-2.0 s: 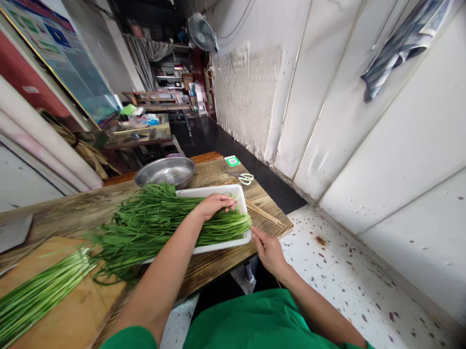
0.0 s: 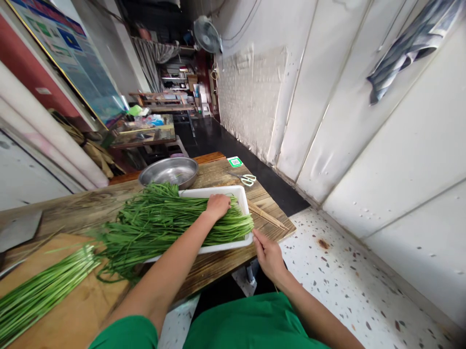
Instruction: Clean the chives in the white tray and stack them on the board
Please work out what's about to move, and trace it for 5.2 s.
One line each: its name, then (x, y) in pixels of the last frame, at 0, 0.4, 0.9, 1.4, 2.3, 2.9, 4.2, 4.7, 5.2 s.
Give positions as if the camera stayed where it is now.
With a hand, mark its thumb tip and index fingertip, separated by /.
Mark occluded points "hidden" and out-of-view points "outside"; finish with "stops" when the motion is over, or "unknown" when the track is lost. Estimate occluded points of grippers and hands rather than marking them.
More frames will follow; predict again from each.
left hand: (230, 207)/(229, 206) (234, 201)/(235, 205) (239, 203)/(241, 205) (237, 202)/(237, 206) (237, 203)/(239, 203) (239, 210)/(242, 208) (234, 207)/(232, 210) (235, 203)/(235, 205) (239, 198)/(238, 204)

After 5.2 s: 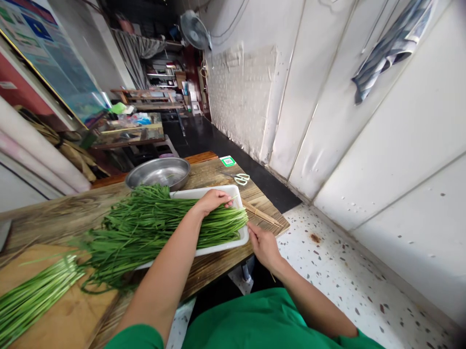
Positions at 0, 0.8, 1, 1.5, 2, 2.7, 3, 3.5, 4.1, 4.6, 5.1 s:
left hand: (233, 198)/(233, 204) (234, 199)/(233, 204) (235, 201)/(234, 205) (222, 202)/(224, 203) (224, 208)/(225, 209) (224, 202)/(224, 202) (227, 197)/(230, 198) (231, 201)/(234, 201) (230, 200)/(233, 203) (233, 206)/(236, 206) (221, 200)/(224, 197)

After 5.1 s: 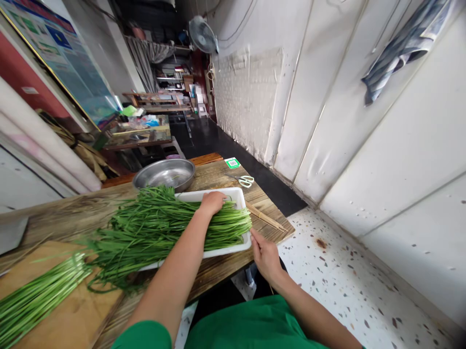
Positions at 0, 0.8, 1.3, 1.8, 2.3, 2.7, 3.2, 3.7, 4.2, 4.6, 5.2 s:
left hand: (224, 202)/(227, 200) (230, 200)/(230, 200) (236, 201)/(237, 201) (236, 200)/(237, 205) (236, 202)/(237, 206) (237, 205)/(238, 204) (225, 204)/(227, 205) (230, 205)/(228, 205) (233, 200)/(235, 199) (236, 201)/(237, 203) (236, 200)/(237, 206)

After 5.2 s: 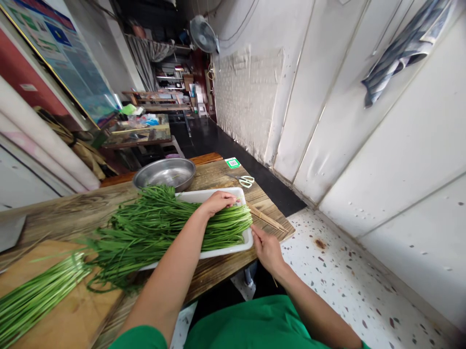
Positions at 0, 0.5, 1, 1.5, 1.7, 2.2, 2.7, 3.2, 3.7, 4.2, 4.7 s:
bunch of green chives: (221, 219) (220, 219) (220, 219) (220, 219) (220, 219) (219, 219) (220, 220) (220, 220) (214, 217) (184, 208) (169, 202)
thin bamboo skewer: (263, 248) (263, 248) (263, 248) (263, 249) (263, 249) (263, 249) (263, 250) (262, 249) (257, 236) (218, 243) (202, 221)
left hand: (237, 200)/(238, 205) (237, 200)/(235, 207) (237, 200)/(238, 206) (238, 200)/(237, 206) (238, 200)/(239, 205) (238, 200)/(237, 207) (237, 200)/(237, 207) (239, 206)/(241, 208) (233, 211)/(234, 188) (208, 208)/(180, 183) (193, 207)/(154, 188)
right hand: (254, 234)/(248, 226) (255, 234)/(248, 226) (255, 234)/(248, 225) (255, 234)/(248, 225) (254, 234)/(248, 225) (254, 234)/(248, 225) (254, 234)/(247, 226) (254, 234)/(247, 225) (250, 221)/(242, 220) (200, 217)/(201, 221) (179, 200)/(181, 203)

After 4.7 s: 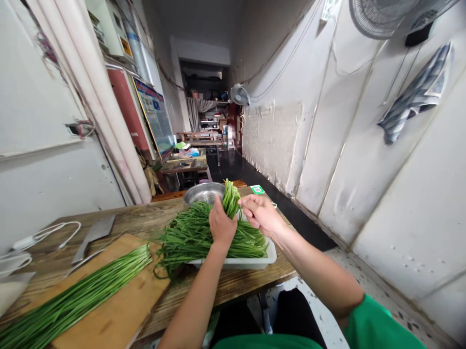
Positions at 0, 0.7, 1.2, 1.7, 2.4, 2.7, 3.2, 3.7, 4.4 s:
bunch of green chives: (228, 205) (228, 212) (215, 200) (198, 207) (141, 129) (135, 157) (160, 180) (90, 261) (67, 312)
thin bamboo skewer: (251, 214) (250, 207) (236, 194) (220, 194) (191, 115) (193, 139) (217, 163) (178, 209) (148, 284)
left hand: (237, 213)/(216, 196) (252, 227)/(244, 212) (257, 231)/(245, 219) (251, 237)/(233, 227) (247, 233)/(233, 211) (176, 241)/(186, 240) (136, 189)/(164, 174) (59, 308)/(97, 288) (66, 306)/(68, 292)
right hand: (241, 199)/(240, 203) (241, 197)/(240, 199) (223, 183)/(224, 187) (207, 182)/(205, 185) (168, 94)/(160, 102) (168, 112)/(168, 121) (201, 148)/(200, 153) (165, 202)/(162, 206) (143, 275)/(141, 278)

